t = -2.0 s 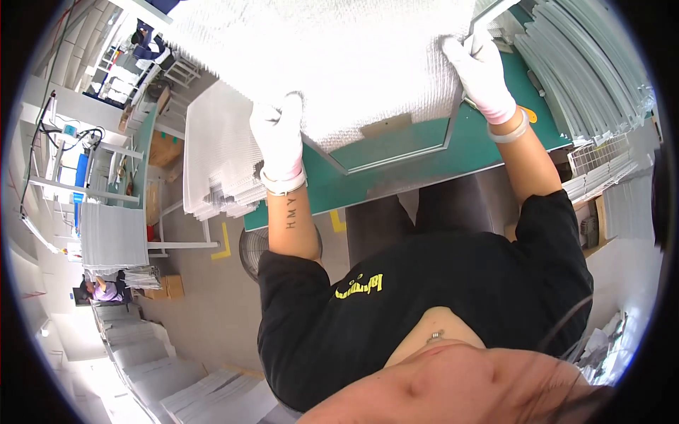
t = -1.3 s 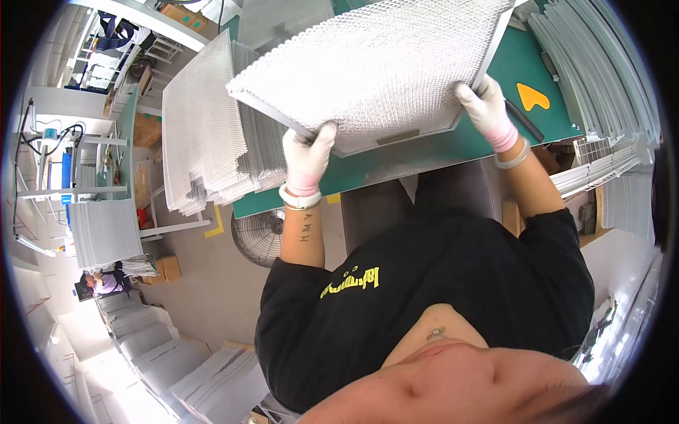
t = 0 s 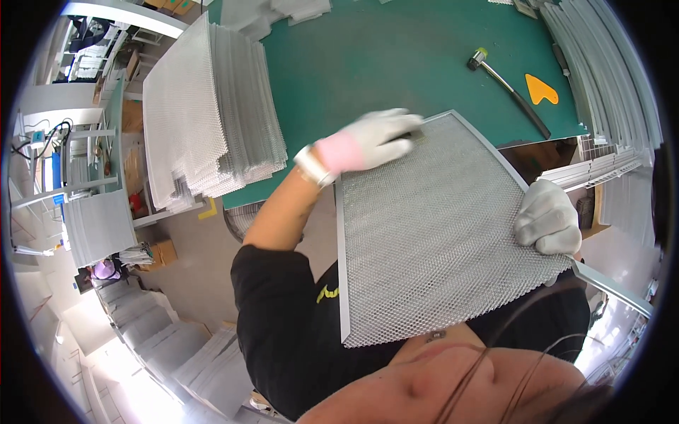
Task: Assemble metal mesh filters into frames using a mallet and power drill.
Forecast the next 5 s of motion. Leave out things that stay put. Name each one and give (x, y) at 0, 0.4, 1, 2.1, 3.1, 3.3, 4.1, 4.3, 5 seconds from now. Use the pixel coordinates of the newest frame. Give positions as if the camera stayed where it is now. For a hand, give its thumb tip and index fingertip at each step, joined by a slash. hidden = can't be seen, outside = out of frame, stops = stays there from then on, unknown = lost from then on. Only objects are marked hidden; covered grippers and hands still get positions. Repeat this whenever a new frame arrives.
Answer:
silver mesh sheet: (430, 223) (426, 223) (395, 93) (374, 90) (388, 92) (395, 86) (361, 114) (349, 116) (336, 98)
aluminium filter frame: (430, 223) (426, 223) (395, 96) (374, 93) (390, 96) (395, 86) (361, 111) (348, 113) (335, 95)
left hand: (405, 144)/(414, 125) (420, 139)/(424, 124) (244, 144)/(234, 131) (248, 125)/(245, 125) (247, 136)/(244, 120) (255, 121)/(261, 113) (264, 97)/(249, 85) (274, 105)/(235, 86) (235, 75)/(198, 67)
right hand: (569, 263)/(541, 245) (548, 288)/(544, 249) (505, 59)/(487, 28) (501, 12)/(500, 9) (489, 48)/outside (522, 34)/outside (499, 63)/(398, 11) (433, 52)/(375, 22) (410, 4)/outside

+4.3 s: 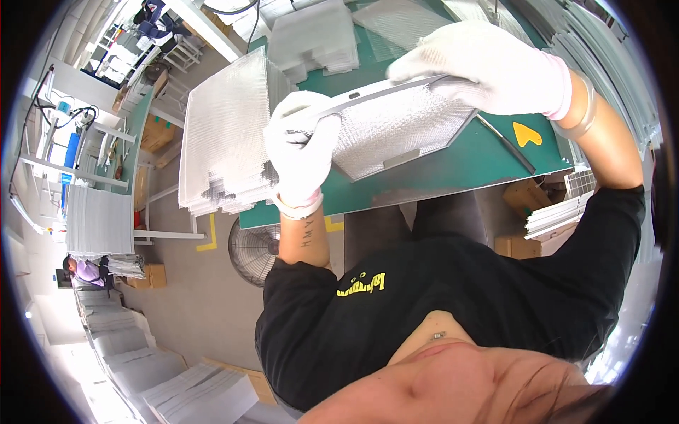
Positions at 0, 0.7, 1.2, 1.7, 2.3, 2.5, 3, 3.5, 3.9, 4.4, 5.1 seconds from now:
silver mesh sheet: (390, 127) (379, 120) (389, 124) (387, 113) (383, 108) (381, 106) (431, 165) (408, 137) (388, 116) (403, 114) (411, 100)
aluminium filter frame: (390, 125) (379, 117) (389, 122) (387, 113) (383, 108) (381, 106) (433, 173) (460, 113) (398, 114) (409, 111) (414, 97)
black-handled mallet: (502, 139) (502, 139) (502, 139) (502, 139) (502, 139) (502, 139) (496, 134) (501, 130) (567, 119) (600, 122) (523, 128)
yellow plastic scraper: (526, 135) (526, 135) (526, 135) (536, 152) hidden hidden hidden hidden hidden hidden hidden
left hand: (336, 118)/(315, 97) (308, 93)/(282, 79) (306, 107)/(283, 93) (277, 119)/(256, 100) (259, 108)/(246, 94) (260, 105)/(243, 92) (313, 220)/(271, 201) (402, 102)/(397, 77) (495, 128)/(507, 96) (500, 112)/(503, 72) (503, 118)/(505, 90)
right hand: (442, 90)/(413, 71) (430, 64)/(379, 52) (432, 70)/(390, 52) (541, 170)/(540, 153) (547, 185)/(548, 179) (536, 205)/(538, 199) (506, 152)/(506, 135) (510, 145)/(512, 135) (575, 159)/(578, 124) (586, 157)/(587, 124) (519, 81)/(526, 51)

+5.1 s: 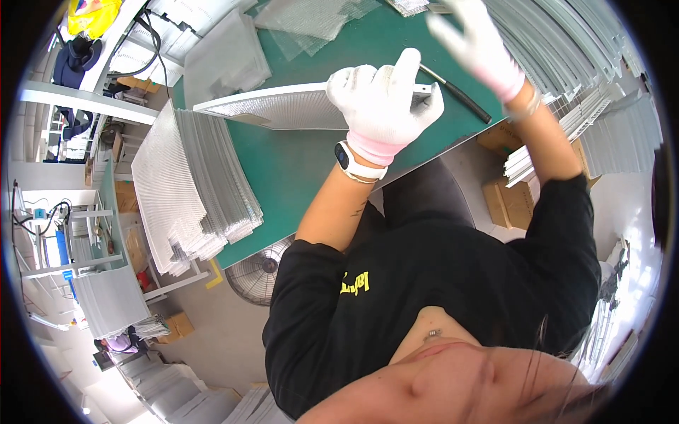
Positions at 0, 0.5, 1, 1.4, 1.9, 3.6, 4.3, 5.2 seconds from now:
silver mesh sheet: (302, 110) (304, 100) (302, 97) (328, 118) hidden (429, 203) (425, 205) (445, 200)
aluminium filter frame: (306, 106) (308, 98) (305, 95) hidden hidden (413, 197) (419, 197) (453, 194)
power drill with grey screw feeder: hidden hidden (339, 18) (280, 32) (261, 43) (339, 83) (330, 93) (357, 147)
left hand: (425, 84)/(412, 52) (422, 65)/(416, 61) (425, 71)/(421, 69) (429, 75)/(426, 67) (425, 80)/(417, 83) (407, 195)/(396, 182) (388, 195)/(391, 180) (416, 197)/(411, 170)

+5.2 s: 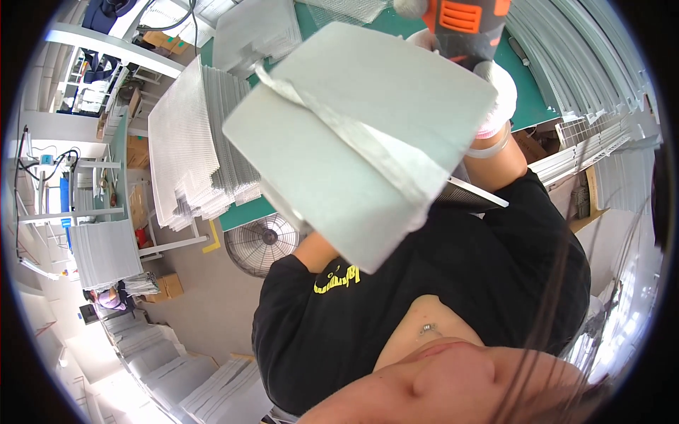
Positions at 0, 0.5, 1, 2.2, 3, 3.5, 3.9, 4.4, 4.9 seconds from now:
silver mesh sheet: (458, 195) (407, 161) (362, 138) (367, 141) (364, 137) (435, 126) hidden hidden hidden
aluminium filter frame: (467, 191) (407, 161) (362, 138) (367, 141) (364, 137) (435, 126) hidden hidden hidden
black-handled mallet: (473, 81) (473, 81) (473, 81) (322, 89) (420, 72) (436, 84) stops
power drill with grey screw feeder: (387, 117) hidden hidden hidden hidden outside stops
left hand: (431, 185)/(431, 156) (395, 109)/(377, 104) (303, 171)/(293, 158) (332, 211)/(342, 210) (328, 210)/(338, 205) (304, 205)/(304, 168) (367, 143)/(369, 114) (416, 146)/(422, 117) (413, 151)/(420, 119)

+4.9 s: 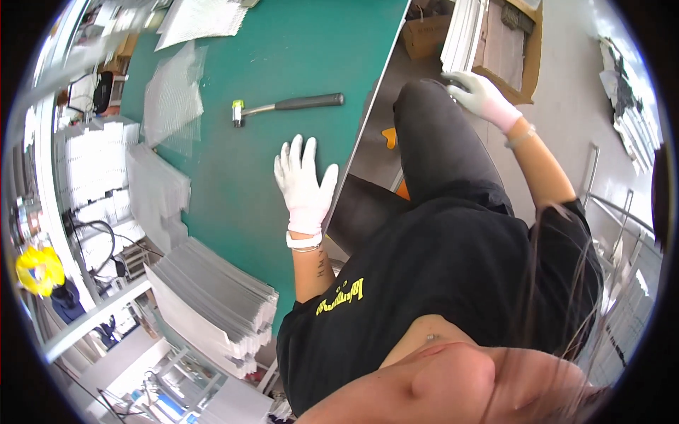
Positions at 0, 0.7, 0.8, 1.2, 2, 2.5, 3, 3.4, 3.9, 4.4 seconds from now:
yellow plastic scraper: (389, 137) (389, 137) (389, 137) hidden hidden hidden hidden hidden hidden (349, 27)
left hand: (334, 167)/(311, 140) (347, 144)/(329, 114) (345, 145)/(325, 115) (329, 152)/(312, 122) unknown
right hand: (454, 90)/(447, 78) (446, 76)/(438, 68) (444, 75)/(436, 67) (423, 99)/(416, 90) (388, 157)/(383, 154) (374, 159)/(369, 154) (375, 154)/(376, 157) (381, 154)/(380, 156) (386, 170)/(385, 171) (353, 39)/(342, 8)

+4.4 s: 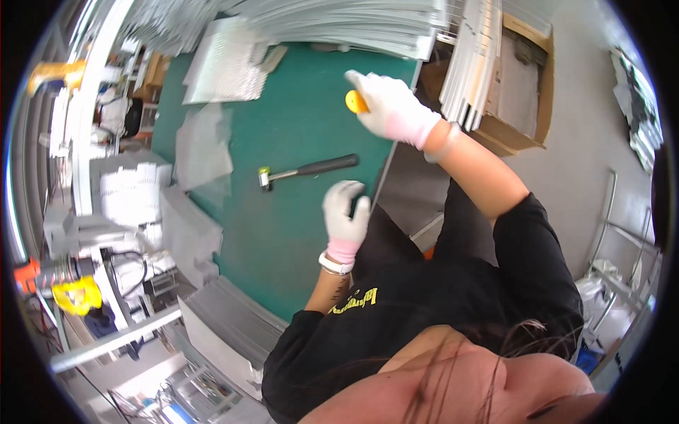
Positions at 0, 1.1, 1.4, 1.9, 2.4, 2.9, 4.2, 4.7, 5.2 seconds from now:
black-handled mallet: (308, 170) (308, 170) (308, 170) (308, 170) (308, 170) (308, 170) (292, 173) (291, 164) (292, 167)
bunch of grey plastic handle plates: (527, 52) (527, 52) (527, 52) (527, 52) (528, 52) (494, 125) (285, 74) stops
left hand: (363, 202)/(358, 189) (247, 351)/(231, 351) (235, 352)/(229, 352) (245, 318)/(216, 316) (255, 364)/(222, 368) (328, 311)/(308, 307) (418, 201)/(416, 196) (250, 353)/(243, 353) (243, 356)/(224, 356)
right hand: (361, 113)/(349, 81) (448, 141)/(444, 121) (527, 114)/(529, 105) (518, 66)/(535, 68) (513, 55)/(532, 54) (494, 146)/(492, 116) (326, 160)/(301, 152) (315, 149)/(295, 149) (314, 156)/(297, 153)

